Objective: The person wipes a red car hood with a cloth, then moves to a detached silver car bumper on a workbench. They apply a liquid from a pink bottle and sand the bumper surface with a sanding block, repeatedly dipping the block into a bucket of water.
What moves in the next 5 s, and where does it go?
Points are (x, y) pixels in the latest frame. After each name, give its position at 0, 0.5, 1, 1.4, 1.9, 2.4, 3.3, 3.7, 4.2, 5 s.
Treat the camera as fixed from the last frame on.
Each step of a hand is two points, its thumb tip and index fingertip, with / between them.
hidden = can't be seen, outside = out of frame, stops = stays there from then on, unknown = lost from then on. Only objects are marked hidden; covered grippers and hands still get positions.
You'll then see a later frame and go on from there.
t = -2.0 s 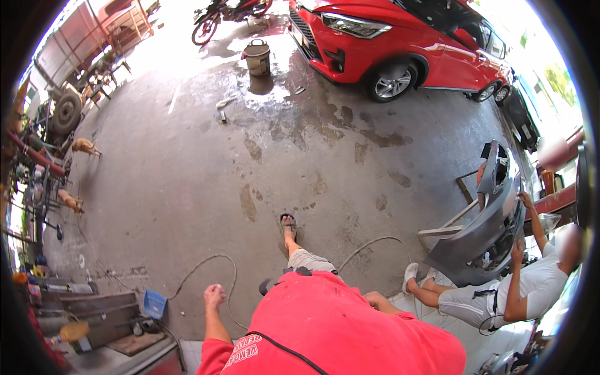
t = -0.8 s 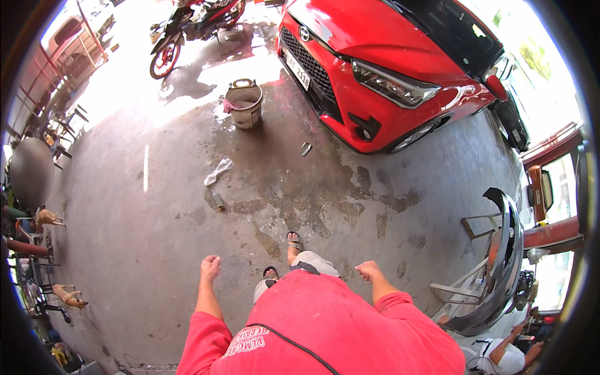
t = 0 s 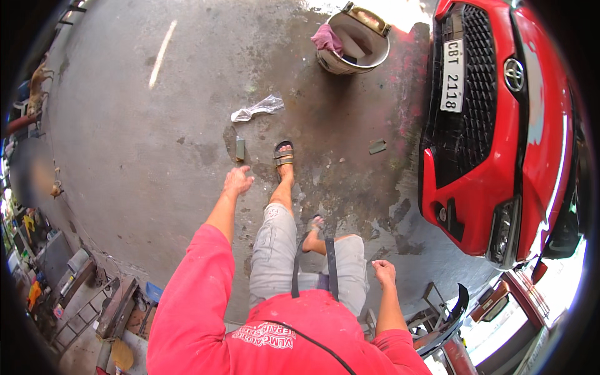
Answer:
white plastic bucket: (353, 44) (353, 44) (353, 44) (353, 44) (353, 44) (353, 44) (354, 35) (380, 16) (380, 27) (356, 125)
sanding block with wooden handle: (367, 19) (367, 19) (367, 19) (367, 19) (367, 19) (367, 19) (354, 37) (365, 45) (311, 168) (311, 168)
folded gray sandpaper: (240, 149) (240, 149) (242, 145) (299, 127) (389, 44) hidden hidden hidden hidden hidden
gray sandpaper with yellow backing: (377, 147) (377, 147) (379, 150) (371, 147) (361, 56) (340, 61) hidden hidden hidden hidden
left hand: (252, 178)/(247, 167) (229, 169)/(226, 162) (233, 165)/(227, 162) (284, 151)/(280, 151) (369, 73)/(364, 64) (300, 30)/(296, 38) (304, 42)/(297, 50) (320, 29)/(323, 35) (331, 21)/(328, 27) (349, 120)/(350, 115)
right hand: (372, 262)/(374, 263) (370, 171)/(370, 177) (371, 155)/(371, 162) (370, 152)/(371, 156) (377, 65)/(376, 68) (395, 143)/(396, 146) (355, 49)/(360, 46) (361, 51)/(363, 57) (364, 206)/(361, 215) (193, 263)/(188, 259)

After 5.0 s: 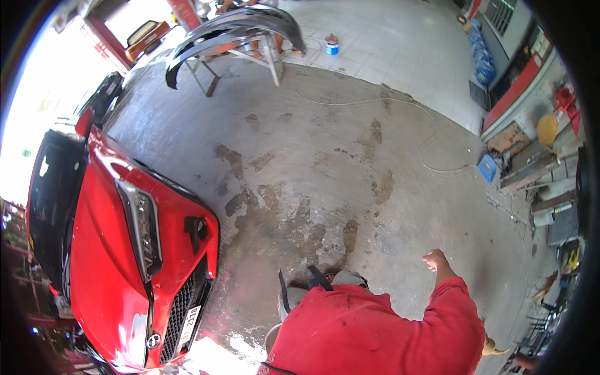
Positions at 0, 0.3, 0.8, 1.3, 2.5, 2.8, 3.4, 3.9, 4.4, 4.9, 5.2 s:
white plastic bucket: (273, 338) (283, 289) (305, 188) (330, 130) (355, 65) (360, 43) (362, 31) (358, 23) (357, 13) (353, 5) (346, 3)
left hand: (274, 328)/(273, 330) (284, 300)/(280, 301) (302, 204)/(296, 202) (325, 138)/(320, 134) (359, 75)/(355, 73) (362, 51)/(359, 48) (367, 37)/(364, 37) (362, 28)/(360, 28) (360, 17)/(359, 17) (358, 9)/(356, 8) (351, 6)/(349, 6)
right hand: (421, 258)/(425, 258) (420, 211)/(421, 213) (481, 157)/(483, 161) (468, 157)/(468, 163) (446, 41)/(448, 46) (442, 34)/(444, 38) (431, 25)/(434, 30) (408, 7)/(410, 10) (396, 1)/(398, 4) (400, 2)/(402, 5) outside

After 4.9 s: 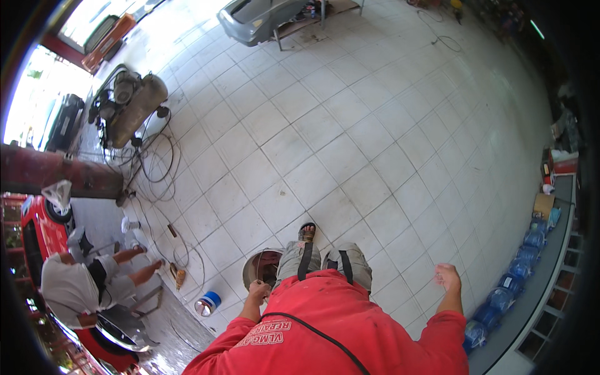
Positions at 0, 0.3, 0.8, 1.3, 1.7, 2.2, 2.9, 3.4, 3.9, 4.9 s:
white plastic bucket: (265, 271) (269, 233) (297, 166) (319, 127) (312, 87) (312, 53) stops
sanding block with wooden handle: (234, 279) (234, 279) (234, 279) (234, 279) (234, 279) (234, 279) (234, 279) (312, 61) (328, 83) (319, 40)
left hand: (269, 287)/(264, 286) (271, 254)/(267, 252) (294, 186)/(289, 184) (327, 138)/(321, 138) (321, 96)/(318, 98) (329, 61)/(328, 63) (321, 69)/(315, 79) (319, 59)/(315, 63) (319, 81)/(323, 90) (311, 39)/(310, 48)
right hand: (436, 267)/(436, 267) (452, 183)/(453, 184) (449, 115)/(449, 117) (486, 148)/(487, 155) (452, 33)/(456, 36) outside outside outside outside outside

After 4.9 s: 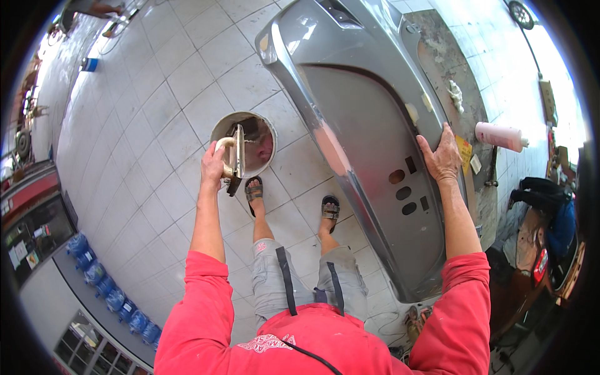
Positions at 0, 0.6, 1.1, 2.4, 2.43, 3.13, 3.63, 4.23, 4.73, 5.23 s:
sanding block with wooden handle: (233, 159) (224, 192) (324, 160) (311, 136) (303, 127) (340, 181) (333, 187) (326, 187) (310, 182) (325, 184)
left hand: (221, 147)/(218, 142) (221, 180)/(211, 172) (312, 158)/(298, 144) (307, 137)/(296, 128) (302, 132)/(292, 123) (330, 172)/(318, 160) (335, 172)/(323, 155) (316, 174)/(306, 159) (300, 167)/(291, 152) (320, 179)/(310, 161)
right hand: (418, 137)/(448, 121) (418, 135)/(448, 117) (416, 133)/(445, 115) (415, 139)/(444, 121) (414, 138)/(443, 118) (416, 134)/(445, 115) (408, 135)/(437, 117) (403, 138)/(434, 120) (397, 136)/(430, 114) (404, 134)/(432, 117)

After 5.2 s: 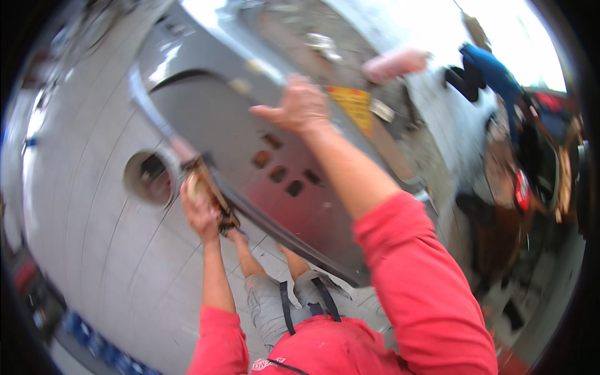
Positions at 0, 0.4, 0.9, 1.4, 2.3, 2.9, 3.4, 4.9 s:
sanding block with wooden handle: (210, 195) (219, 197) (221, 194) (216, 191) (176, 156) (211, 184) (206, 176) (188, 161)
left hand: (196, 193)/(183, 179) (204, 190)/(191, 178) (209, 187)/(191, 175) (202, 182)/(186, 171) (167, 156)/(156, 150) (194, 185)/(183, 173) (194, 179)/(183, 168) (173, 157)/(164, 147)
right hand: (256, 112)/(292, 79) (266, 106)/(303, 71) (269, 103)/(306, 69) (270, 103)/(307, 69) (264, 103)/(299, 67) (273, 99)/(308, 65) (279, 96)/(310, 65) (268, 102)/(305, 67)

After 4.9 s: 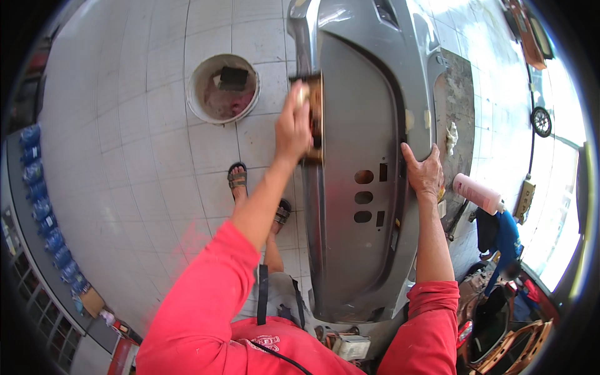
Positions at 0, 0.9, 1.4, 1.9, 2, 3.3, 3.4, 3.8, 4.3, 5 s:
sanding block with wooden handle: (309, 118) (292, 86) (286, 90) (284, 91) (293, 117) (298, 133) (287, 100) (297, 133) (300, 140) (268, 98)
left hand: (303, 103)/(299, 85) (284, 69)/(283, 57) (278, 77)/(278, 65) (274, 80)/(274, 69) (280, 104)/(280, 89) (285, 125)/(285, 107) (279, 91)/(278, 76) (282, 120)/(283, 106) (294, 138)/(288, 120) (246, 87)/(263, 90)
right hand: (403, 144)/(436, 145) (396, 141)/(427, 143) (396, 141)/(431, 141) (400, 142)/(434, 142) (400, 143)/(434, 143) (402, 144)/(435, 145) (402, 142)/(435, 143) (405, 145)/(437, 145) (410, 145)/(437, 144) (418, 158)/(443, 153)

